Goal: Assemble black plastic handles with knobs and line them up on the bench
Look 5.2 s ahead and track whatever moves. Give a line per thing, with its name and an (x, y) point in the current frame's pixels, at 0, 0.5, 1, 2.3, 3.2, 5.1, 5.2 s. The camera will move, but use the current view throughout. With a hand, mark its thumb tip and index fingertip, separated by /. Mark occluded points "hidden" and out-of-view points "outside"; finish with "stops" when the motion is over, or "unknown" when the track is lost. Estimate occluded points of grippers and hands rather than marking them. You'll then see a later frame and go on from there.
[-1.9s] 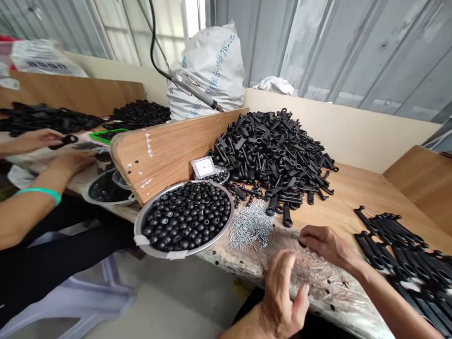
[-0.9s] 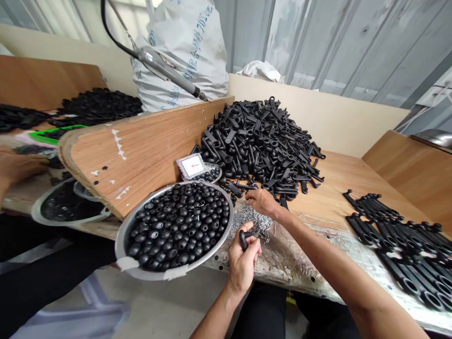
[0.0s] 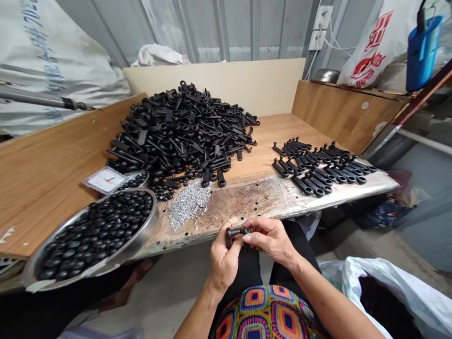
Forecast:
black plastic handle: (231, 235) (235, 239) (229, 239) (264, 176) hidden hidden hidden
thin-framed eyeglasses: hidden hidden hidden hidden hidden (248, 302) (251, 289)
left hand: (239, 234)/(235, 221) (245, 239)/(241, 225) (239, 239)/(236, 227) (236, 213)/(222, 195) (223, 222)/(223, 213) (194, 309)/(183, 292) (214, 296)/(209, 277)
right hand: (245, 239)/(243, 231) (245, 242)/(241, 237) (238, 243)/(232, 235) (263, 163)/(263, 167) (243, 157)/(243, 153) (289, 259)/(265, 250) (282, 247)/(267, 226)

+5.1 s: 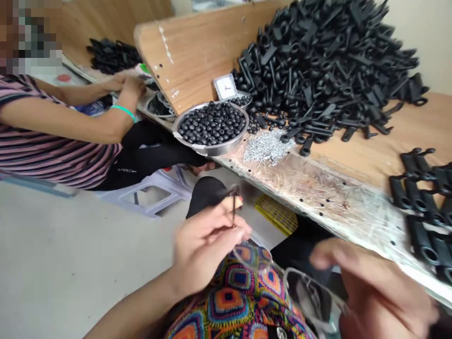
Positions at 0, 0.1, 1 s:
thin-framed eyeglasses: (279, 271) (275, 255) (141, 317)
left hand: (237, 226)/(234, 207) (247, 229)/(249, 212) (124, 333)/(112, 333)
right hand: (348, 292)/(334, 259) (335, 265)/(340, 235) (215, 270)/(217, 268)

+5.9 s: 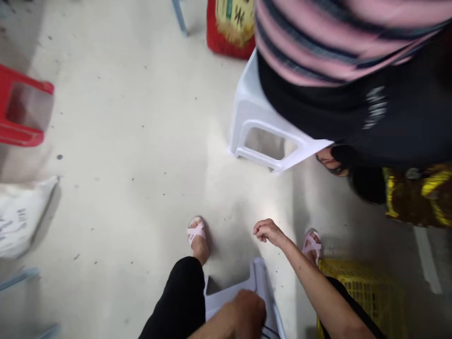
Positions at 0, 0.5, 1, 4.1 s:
right hand: (258, 235)/(255, 237) outside unknown

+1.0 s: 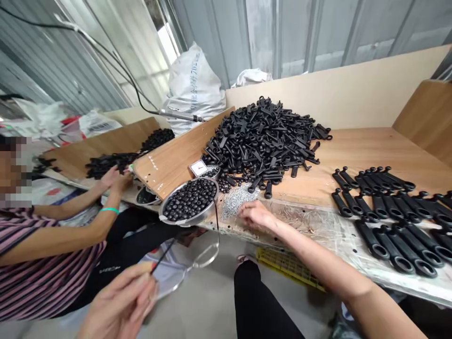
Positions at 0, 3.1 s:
thin-framed eyeglasses: (189, 267) (272, 172)
left hand: (151, 266)/(151, 257) outside
right hand: (245, 222)/(238, 221) (249, 239)/(245, 228)

